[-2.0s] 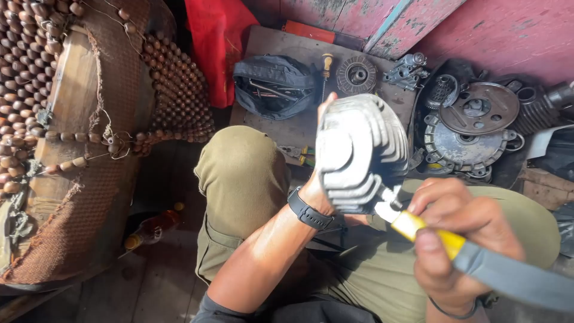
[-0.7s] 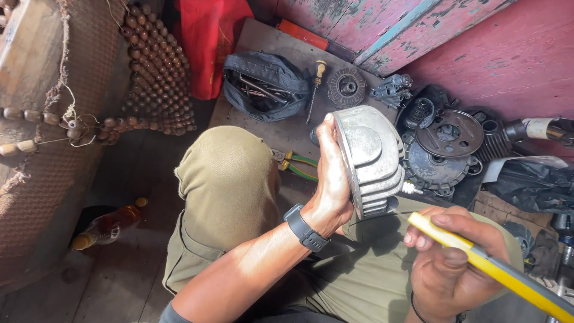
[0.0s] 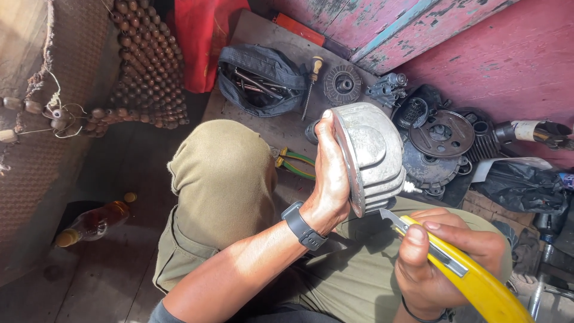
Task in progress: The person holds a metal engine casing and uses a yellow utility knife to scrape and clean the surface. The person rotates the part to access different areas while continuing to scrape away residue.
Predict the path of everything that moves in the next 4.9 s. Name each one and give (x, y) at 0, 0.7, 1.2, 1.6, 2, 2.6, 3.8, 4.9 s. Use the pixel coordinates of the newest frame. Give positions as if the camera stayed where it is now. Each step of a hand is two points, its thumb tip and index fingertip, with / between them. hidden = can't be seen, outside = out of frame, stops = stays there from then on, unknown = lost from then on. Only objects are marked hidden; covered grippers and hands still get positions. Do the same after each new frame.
silver finned engine cylinder head: (369, 159) (368, 156) (365, 156) (363, 156) (363, 155) (362, 155) (356, 156) (350, 152)
yellow utility knife: (462, 274) (450, 270) (440, 273) (433, 274) (432, 275) (423, 278) (442, 272) (451, 262)
left hand: (322, 115)/(361, 110) (318, 114)/(353, 113) (315, 115)/(354, 111) (314, 115)/(352, 109) (314, 115)/(353, 108) (314, 114)/(356, 112) (308, 114)/(349, 120) (302, 113)/(342, 114)
right hand: (416, 228)/(441, 231) (411, 219)/(431, 235) (403, 220)/(424, 237) (394, 226)/(415, 239) (396, 226)/(416, 243) (387, 231)/(408, 240) (394, 228)/(417, 243) (397, 219)/(417, 232)

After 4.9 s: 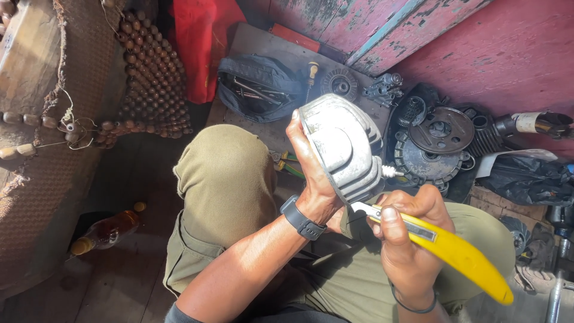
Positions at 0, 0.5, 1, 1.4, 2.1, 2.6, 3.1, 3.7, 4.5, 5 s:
silver finned engine cylinder head: (343, 149) (342, 150) (342, 151) (344, 152) (349, 153) (351, 154) (353, 152) stops
yellow utility knife: (439, 246) (443, 272) (408, 270) (409, 272) (424, 269) (414, 276) (420, 270) (415, 269) (417, 268) (429, 267)
left hand: (295, 114)/(332, 113) (297, 112)/(334, 110) (296, 114)/(332, 111) (296, 113)/(333, 107) (300, 114)/(342, 110) (301, 114)/(344, 110) (304, 110)/(345, 108) (301, 111)/(342, 112) (304, 111)/(347, 106) (304, 110)/(349, 102)
right hand: (386, 208)/(407, 220) (395, 233)/(410, 236) (373, 230)/(396, 236) (370, 233)/(391, 237) (387, 225)/(411, 242) (375, 230)/(395, 243) (385, 227)/(407, 237) (377, 227)/(399, 236) (380, 225)/(405, 246) (391, 221)/(412, 240)

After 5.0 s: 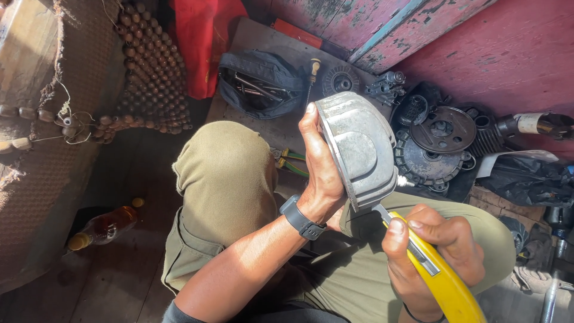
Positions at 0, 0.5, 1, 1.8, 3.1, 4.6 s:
right hand: (395, 222)/(416, 242) (384, 226)/(413, 251) (385, 227)/(410, 247) (383, 229)/(411, 252) (392, 228)/(418, 246) (384, 225)/(412, 248)

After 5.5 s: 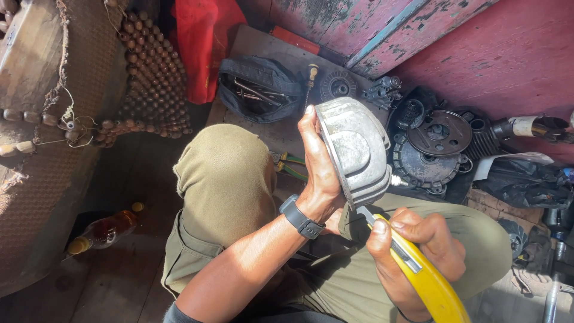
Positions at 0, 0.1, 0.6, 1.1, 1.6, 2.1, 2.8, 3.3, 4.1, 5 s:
silver finned engine cylinder head: (354, 153) (353, 151) (354, 152) (355, 152) (343, 148) (360, 177) (353, 162) (350, 167) (348, 170) (354, 176)
yellow utility knife: (420, 269) (431, 264) (420, 268) (455, 258) (455, 242) (486, 262) (433, 178) (463, 202) (459, 311) (449, 302)
left hand: (305, 108)/(346, 105) (306, 108)/(345, 103) (307, 109)/(350, 110) (309, 108)/(351, 111) (306, 112)/(344, 116) (323, 133)/(360, 147) (335, 130)/(359, 129) (333, 157)/(355, 155) (313, 149)/(357, 142) (315, 144)/(348, 143)
right hand: (380, 218)/(406, 241) (391, 216)/(413, 239) (382, 223)/(406, 244) (420, 202)/(437, 223) (425, 204)/(438, 193) (467, 224)/(482, 213) (417, 152)/(411, 130) (440, 168)/(437, 145) (417, 265)/(429, 268) (410, 255)/(426, 265)

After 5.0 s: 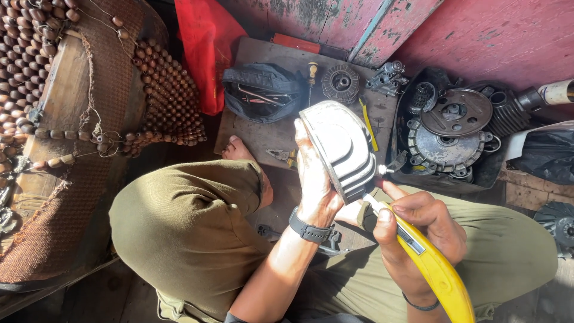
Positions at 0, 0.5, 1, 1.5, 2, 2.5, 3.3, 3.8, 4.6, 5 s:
yellow utility knife: (426, 256) (421, 258) (418, 258) (413, 258) (412, 257) (411, 257) (415, 259) (419, 259) (407, 259) (412, 256)
right hand: (384, 213)/(404, 224) (383, 212)/(400, 224) (381, 212)/(395, 224) (376, 214)/(396, 227) (376, 216)/(395, 227) (375, 217)/(397, 230) (381, 215)/(401, 227) (382, 215)/(400, 225) (371, 220)/(392, 230) (370, 219)/(390, 225)

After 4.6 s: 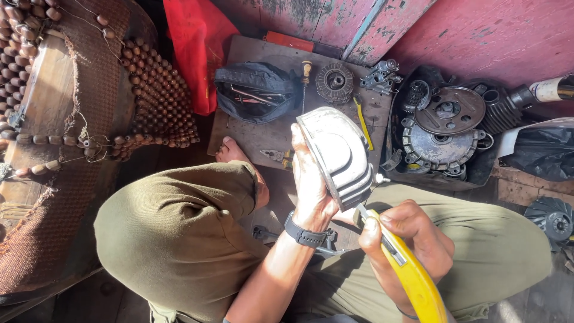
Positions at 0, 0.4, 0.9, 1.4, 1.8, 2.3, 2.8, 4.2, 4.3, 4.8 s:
silver finned engine cylinder head: (337, 157) (337, 157) (333, 158) (329, 158) (326, 158) (325, 156) (331, 156) stops
yellow utility knife: (406, 265) (411, 261) (418, 259) (409, 260) (408, 262) (408, 269) (406, 267) (401, 271) (399, 268) (409, 263)
left hand: (293, 131)/(325, 127) (292, 129)/(326, 131) (290, 133)/(325, 128) (290, 136)/(327, 138) (287, 139)/(327, 153) (287, 139)/(329, 131) (287, 133)/(323, 128) (289, 134)/(333, 131) (290, 137)/(328, 126) (289, 132)/(326, 126)

